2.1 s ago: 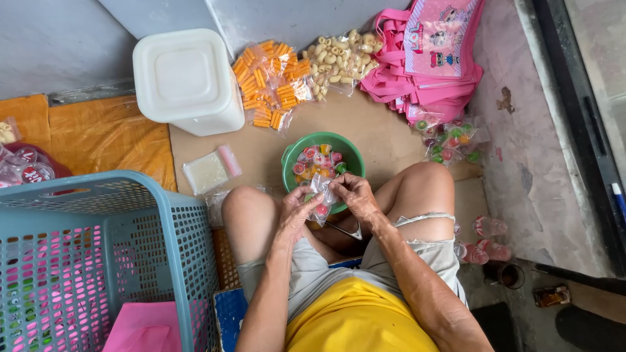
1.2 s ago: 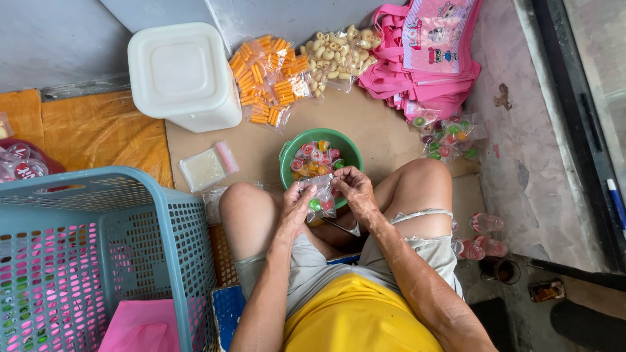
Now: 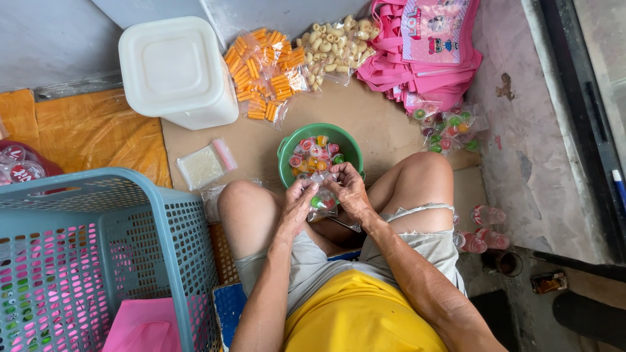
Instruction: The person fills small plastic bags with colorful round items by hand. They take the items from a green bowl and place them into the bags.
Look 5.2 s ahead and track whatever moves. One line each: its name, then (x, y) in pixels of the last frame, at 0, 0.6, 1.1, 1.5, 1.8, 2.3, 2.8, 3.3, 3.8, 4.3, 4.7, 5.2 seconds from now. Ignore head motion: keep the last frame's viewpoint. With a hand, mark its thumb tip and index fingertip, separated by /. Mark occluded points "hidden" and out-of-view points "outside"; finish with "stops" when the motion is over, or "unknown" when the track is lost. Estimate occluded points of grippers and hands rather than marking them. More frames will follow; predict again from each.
small clear bag of jelly cups: (322, 196) (323, 197) (322, 197) (320, 196) (319, 198) (322, 202) (324, 205) (323, 200) (328, 198) (353, 179) (328, 188) (322, 191)
left hand: (319, 180)/(320, 182) (319, 184)/(320, 186) (322, 186)/(320, 188) (315, 183)/(315, 186) (308, 181)/(308, 185) (318, 185)/(320, 189) (313, 184)/(317, 188) (309, 178)/(312, 184) (316, 185)/(302, 179) (319, 180)/(310, 172) (336, 197)/(325, 184) (333, 188)/(326, 184)
right hand: (323, 182)/(330, 171) (324, 183)/(329, 172) (322, 185)/(328, 174) (324, 183)/(333, 174) (328, 181)/(337, 174) (324, 192)/(329, 182) (339, 193)/(345, 185) (331, 182)/(330, 186) (338, 181)/(336, 186) (369, 164)/(369, 171) (334, 176)/(339, 174) (323, 188)/(330, 181)

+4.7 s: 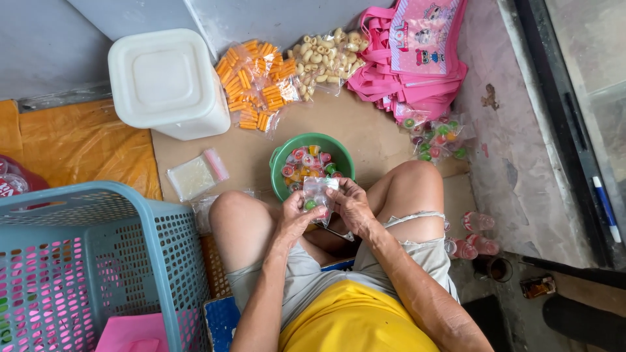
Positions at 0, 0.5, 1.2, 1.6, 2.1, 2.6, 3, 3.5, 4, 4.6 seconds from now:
small clear bag of jelly cups: (319, 198) (313, 201) (382, 150) (335, 190) (317, 202) (444, 136) stops
small clear plastic bag: hidden hidden hidden hidden hidden hidden hidden hidden (202, 214) (271, 221)
left hand: (327, 207)/(316, 194) (324, 198)/(316, 194) (315, 198)/(303, 188) (317, 195)/(319, 196) (312, 198)/(302, 193) (292, 190)/(284, 191) (197, 190)/(191, 186) (221, 217)/(197, 211) (202, 224)/(201, 225) (242, 228)/(241, 223)
right hand: (325, 186)/(329, 183) (314, 198)/(321, 191) (383, 146)/(393, 136) (349, 190)/(346, 182) (330, 201)/(320, 195) (439, 132)/(463, 130) (430, 152)/(439, 152) (415, 150)/(421, 151) (417, 152)/(423, 153) (293, 212)/(292, 187)

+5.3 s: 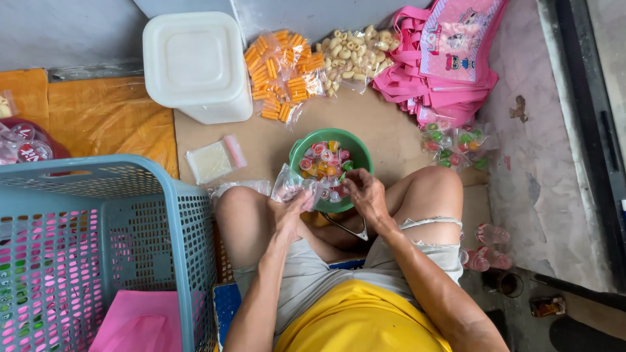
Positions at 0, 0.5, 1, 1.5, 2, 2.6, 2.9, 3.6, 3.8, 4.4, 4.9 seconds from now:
small clear plastic bag: (293, 188) (293, 179) (298, 179) (291, 177) (287, 176) (287, 175) (290, 175) (293, 179) (292, 179) (286, 177) (286, 176)
green jelly cup: (347, 166) (345, 166) (326, 186) (307, 178) (294, 173) (293, 171) (296, 171) (302, 178) (302, 177) (290, 171) (288, 170)
orange jelly cup: hidden hidden hidden hidden hidden (321, 168) (330, 169) (310, 188) (308, 188) (288, 182) (288, 182)
left hand: (311, 194)/(294, 191) (306, 176)/(298, 173) (313, 177)/(303, 172) (316, 181)/(299, 170) (306, 173)/(290, 165) (300, 171)/(289, 167) (300, 171)/(292, 166) (302, 179)/(295, 171) (303, 178)/(296, 170) (301, 175)/(299, 172) (280, 171)/(286, 164)
right hand: (342, 181)/(344, 177) (342, 179)/(339, 178) (324, 192)/(322, 180) (312, 186)/(313, 179) (333, 166)/(332, 157) (320, 182)/(319, 168) (338, 165)/(336, 168) (311, 191)/(313, 183) (308, 194)/(312, 183) (336, 170)/(336, 163) (313, 192)/(322, 189)

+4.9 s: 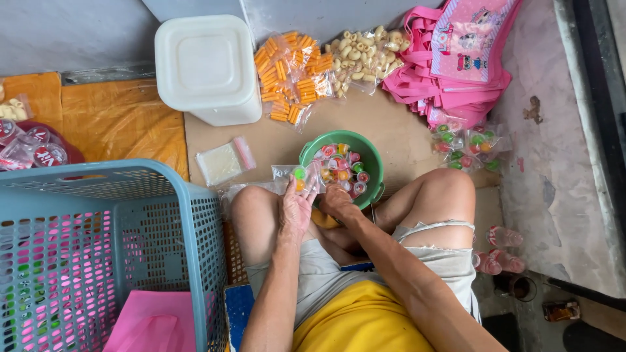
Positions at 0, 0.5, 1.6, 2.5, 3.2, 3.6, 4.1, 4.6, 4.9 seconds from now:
small clear plastic bag: (296, 179) (302, 178) (306, 185) (312, 187) (333, 208) (330, 205) (331, 206) stops
green jelly cup: (299, 173) (305, 173) (310, 180) (312, 183) (327, 211) stops
orange jelly cup: (298, 185) (304, 184) (305, 192) (312, 195) (338, 215) stops
red jelly cup: (331, 189) (338, 183) (323, 188) (324, 190) (335, 204) (333, 198) (333, 199) (335, 201) (337, 203)
left hand: (291, 174)/(296, 167) (300, 175)/(305, 170) (325, 184)/(322, 177) (310, 181)/(311, 175) (332, 193)/(331, 195) (330, 187)/(332, 193) (330, 187)/(332, 190) (332, 188)/(332, 195) (335, 189)/(333, 197)
right hand: (322, 194)/(331, 190) (328, 187)/(332, 172) (325, 192)/(320, 183) (327, 196)/(332, 190) (343, 194)/(343, 186) (345, 190)/(350, 182) stops

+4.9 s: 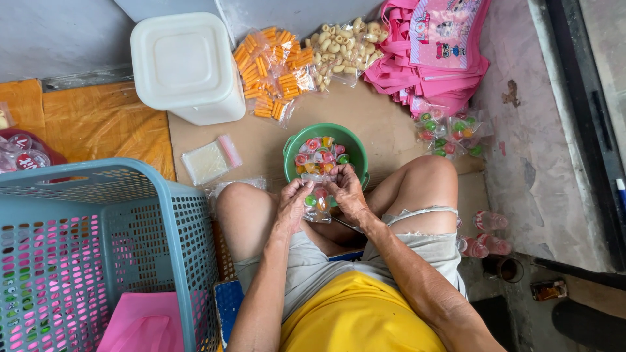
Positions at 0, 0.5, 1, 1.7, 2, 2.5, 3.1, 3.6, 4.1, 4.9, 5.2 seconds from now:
small clear plastic bag: (318, 198) (318, 200) (319, 200) (318, 193) (317, 189) (322, 190) (321, 186) (317, 188) (476, 114) (468, 102) (468, 102)
green jelly cup: (310, 200) (312, 202) (313, 201) (315, 198) (315, 195) (316, 200) (327, 193) (319, 202) hidden hidden hidden
left hand: (315, 179)/(314, 187) (318, 182)/(317, 183) (317, 181)/(315, 184) (313, 184)/(313, 186) (310, 182)/(309, 185) (312, 182)/(310, 181) (306, 182)/(297, 180) (304, 181)/(296, 180) (297, 178)/(286, 177) (218, 176)/(213, 171) (239, 204)/(232, 196)
right hand: (324, 181)/(331, 172) (320, 184)/(327, 173) (325, 183)/(333, 174) (321, 185)/(332, 174) (325, 183)/(336, 173) (334, 177)/(345, 168) (336, 176)/(345, 170) (317, 191)/(315, 183) (495, 118)/(475, 141) (437, 148)/(441, 148) (436, 148)/(441, 149)

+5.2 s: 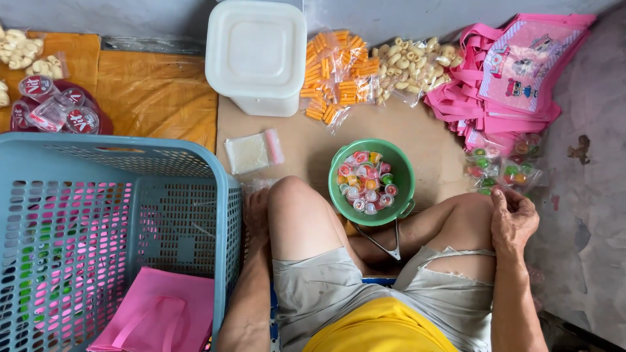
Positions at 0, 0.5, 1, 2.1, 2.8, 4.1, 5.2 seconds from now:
small clear plastic bag: (258, 188) (264, 193) (366, 203) (331, 187) (341, 192) (338, 184) (338, 183)
pale jelly cup: hidden hidden hidden (367, 196) (361, 197) (339, 180) (343, 178)
left hand: (273, 201)/(268, 191) (257, 198)/(253, 187) (359, 210)/(323, 189) (352, 184)/(345, 183) (356, 188)/(353, 188) (349, 179)/(347, 177) (349, 180)/(342, 173)
right hand: (497, 190)/(501, 192) (478, 190)/(500, 181) (386, 209)/(393, 198) (368, 203)/(376, 198) (356, 202)/(365, 198) (369, 173)/(372, 170) (371, 177)/(365, 173)

